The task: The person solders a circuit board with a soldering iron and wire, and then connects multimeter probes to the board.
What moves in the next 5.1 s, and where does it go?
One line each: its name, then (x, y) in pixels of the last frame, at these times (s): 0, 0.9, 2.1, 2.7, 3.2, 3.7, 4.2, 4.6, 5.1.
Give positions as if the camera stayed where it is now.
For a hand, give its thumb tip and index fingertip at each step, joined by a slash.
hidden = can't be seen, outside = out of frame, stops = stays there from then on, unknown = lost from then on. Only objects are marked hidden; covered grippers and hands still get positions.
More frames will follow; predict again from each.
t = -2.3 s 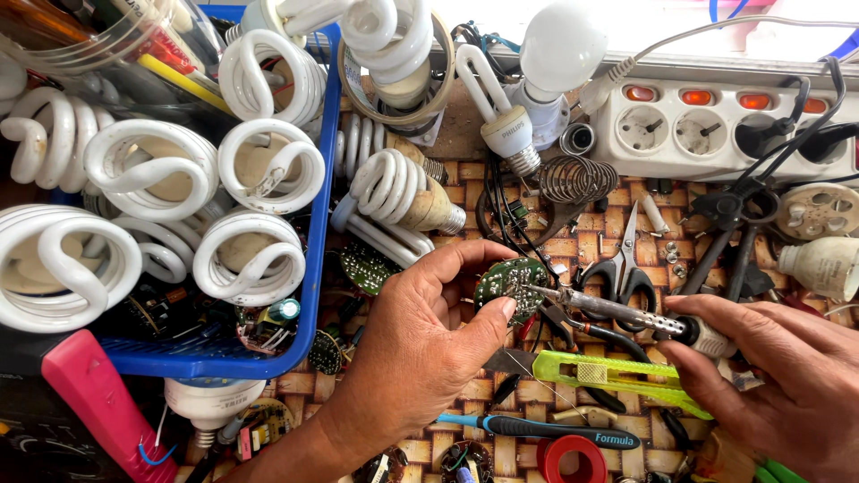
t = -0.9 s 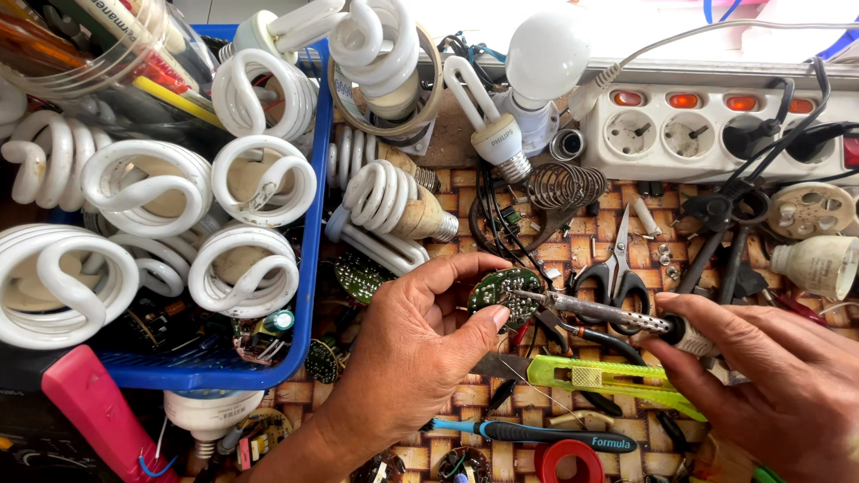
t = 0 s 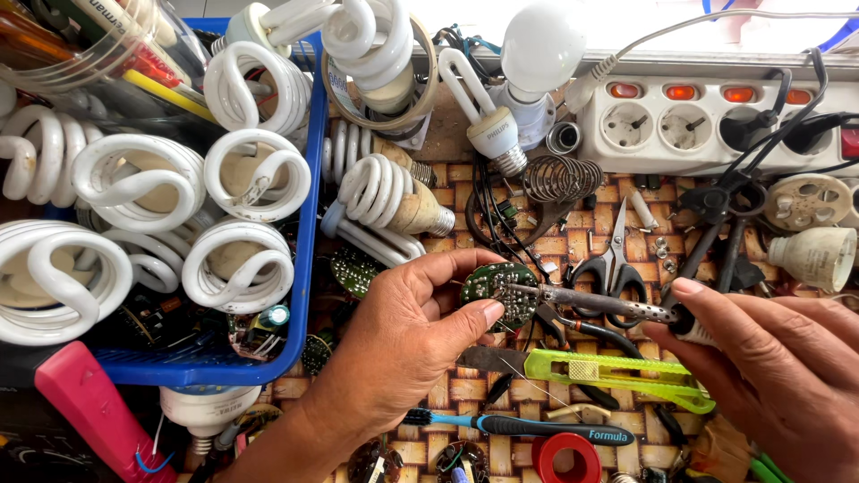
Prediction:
round green circuit board: (501, 291) (494, 284) (500, 287) (503, 293) (500, 297) (501, 295) (499, 294) (498, 295) (518, 308)
soldering iron: (678, 318) (670, 321) (665, 326) (672, 321) (672, 328) (669, 328) (667, 328) (663, 327) (595, 336)
left hand: (500, 311)/(506, 264) (494, 300)/(499, 261) (494, 306)/(501, 264) (497, 312)/(511, 273) (492, 316)/(509, 274) (495, 314)/(507, 273) (491, 311)/(505, 271) (491, 311)/(504, 272) (524, 326)/(526, 287)
right hand: (656, 335)/(685, 285) (647, 337)/(667, 280) (644, 348)/(658, 292) (644, 330)/(664, 286) (645, 340)/(667, 291) (642, 339)/(666, 294) (645, 330)/(664, 297) (640, 327)/(663, 296) (551, 372)/(574, 348)

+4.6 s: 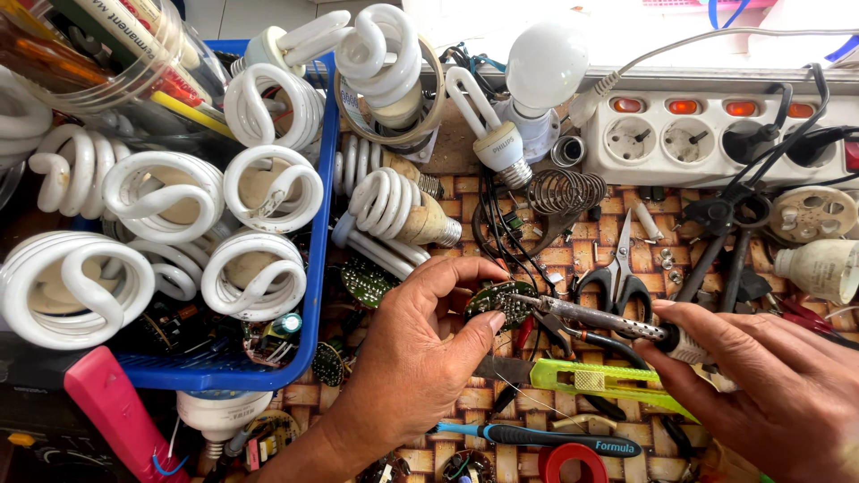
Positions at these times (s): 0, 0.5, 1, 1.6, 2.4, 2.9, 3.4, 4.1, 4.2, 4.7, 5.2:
round green circuit board: (503, 303) (523, 317) (535, 339) (540, 336) (535, 334) (539, 338) (538, 337) (535, 338) (535, 338) (533, 337) (504, 314)
soldering iron: (667, 337) (600, 345) (591, 352) (603, 359) (593, 358) (599, 362) (593, 361) (591, 362) (594, 364) (598, 363) (680, 330)
neon green utility knife: (607, 381) (607, 381) hidden hidden hidden hidden (633, 387) (634, 386) (634, 386) (635, 385) (608, 374)
left hand: (497, 319)/(509, 281) (529, 334)/(531, 296) (544, 354)/(536, 316) (550, 359)/(536, 312) (534, 351)/(529, 314) (536, 352)/(536, 313) (537, 350)/(536, 315) (533, 352)/(532, 314) (532, 352)/(534, 314) (525, 352)/(533, 314) (497, 323)/(505, 287)
right hand: (645, 336)/(667, 305) (557, 380)/(580, 357) (550, 374)/(582, 353) (561, 376)/(567, 360) (550, 378)/(563, 366) (555, 375)/(563, 363) (554, 372)/(564, 364) (551, 375)/(564, 367) (552, 377)/(562, 365) (558, 379)/(565, 363) (667, 355)/(658, 286)

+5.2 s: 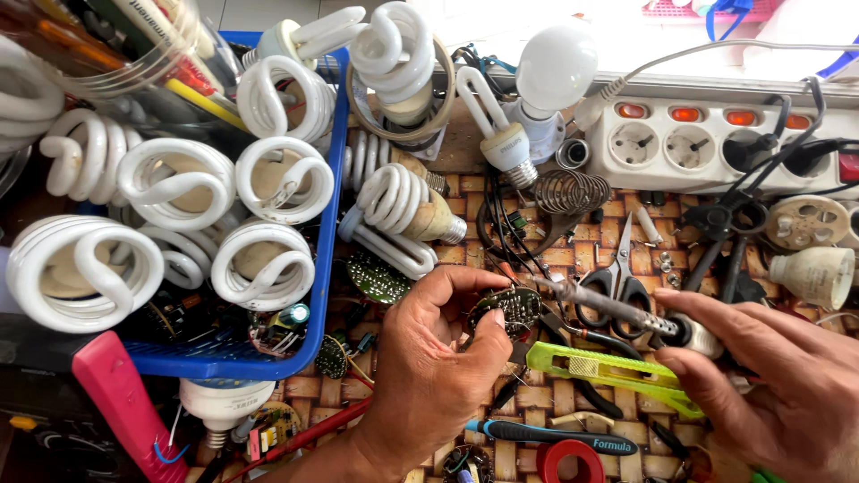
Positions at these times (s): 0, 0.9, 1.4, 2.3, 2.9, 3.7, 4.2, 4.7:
round green circuit board: (507, 310) (534, 333) (549, 333) (554, 336) (531, 332) (495, 308) stops
soldering iron: (678, 330) (615, 355) (594, 360) (595, 365) (625, 361) (661, 334) stops
neon green utility knife: (607, 372) (607, 372) hidden hidden (580, 358) (599, 370) stops
left hand: (501, 318)/(510, 284) (526, 335)/(536, 305) (534, 345)/(541, 310) (536, 358)/(550, 316) (529, 333)/(536, 306) (490, 311)/(505, 280) stops
right hand: (664, 353)/(657, 287) (567, 371)/(587, 343) (572, 364)/(575, 345) (579, 366)/(570, 351) (579, 385)/(599, 347) (648, 346)/(656, 311) stops

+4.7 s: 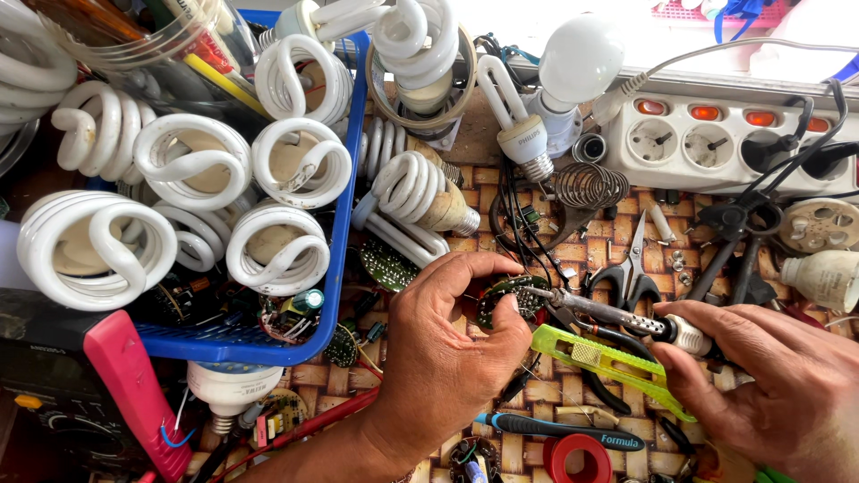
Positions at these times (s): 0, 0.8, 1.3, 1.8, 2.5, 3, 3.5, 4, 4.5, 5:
round green circuit board: (513, 299) (514, 300) (514, 299) (516, 293) (521, 292) (522, 292) (523, 290) (499, 269) (494, 266) (484, 258)
soldering iron: (671, 330) (676, 331) (678, 329) (683, 325) (695, 327) (698, 328) (721, 318) (720, 296) (694, 302) (697, 326)
neon green utility knife: (607, 365) (607, 365) (607, 365) (607, 365) (607, 365) (607, 365) (607, 365) (607, 365) (607, 365) (522, 343)
left hand: (506, 303)/(519, 270) (507, 303)/(526, 273) (506, 302)/(524, 273) (508, 298)/(526, 270) (509, 299)/(527, 268) (511, 299)/(529, 268) (513, 298)/(529, 264) (491, 281)/(504, 241) (487, 276)/(489, 230) (477, 269)/(482, 231)
right hand: (659, 341)/(667, 305) (656, 338)/(674, 304) (653, 339)/(679, 300) (653, 336)/(682, 294) (655, 336)/(685, 297) (659, 337)/(686, 299) (676, 330)/(695, 292) (665, 298)/(695, 272) (644, 297)/(670, 264) (527, 294)/(539, 264)

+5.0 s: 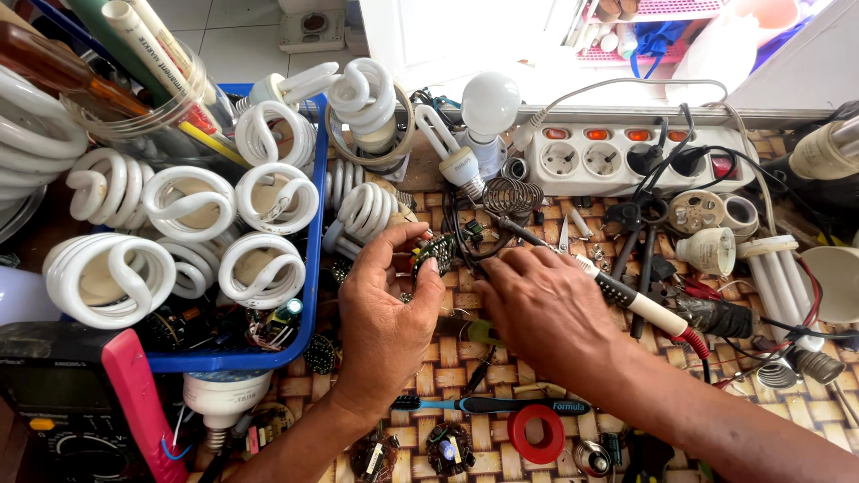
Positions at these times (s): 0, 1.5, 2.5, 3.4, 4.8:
round green circuit board: (434, 255) (409, 238) (412, 249) (394, 253) (441, 258)
neon green utility knife: (481, 331) (537, 396) stops
red and black test leads with clips: hidden (452, 315) (438, 325) (436, 322) (462, 305)
left hand: (429, 264)/(429, 233) (401, 234)/(410, 207) (426, 246)/(414, 229) (370, 228)/(421, 217) (418, 250)/(447, 239)
right hand: (478, 288)/(487, 265) (483, 355)/(482, 322) (458, 315)/(432, 311) (465, 336)/(446, 323) (476, 274)/(470, 258)

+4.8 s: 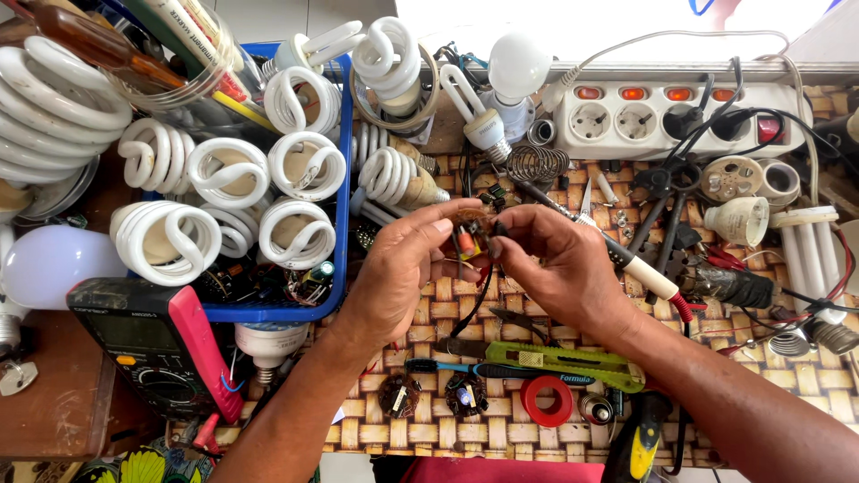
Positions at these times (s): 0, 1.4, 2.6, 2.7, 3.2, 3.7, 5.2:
round green circuit board: (467, 228) (458, 211) (461, 217) (460, 217) (451, 211) (432, 205) (421, 204)
red and black test leads with clips: (486, 272) (503, 264) (503, 267) (501, 268) (492, 268) (479, 265) (476, 266)
left hand: (444, 221)/(473, 209) (432, 202)/(445, 208) (437, 201)/(450, 209) (438, 200)/(452, 207) (435, 201)/(447, 195) (409, 194)/(421, 190) (397, 193)/(413, 194)
right hand: (500, 244)/(495, 229) (504, 229)/(503, 224) (502, 235)/(498, 234) (501, 236)/(497, 232) (518, 228)/(506, 220) (487, 288)/(490, 290) (497, 287)/(488, 275)

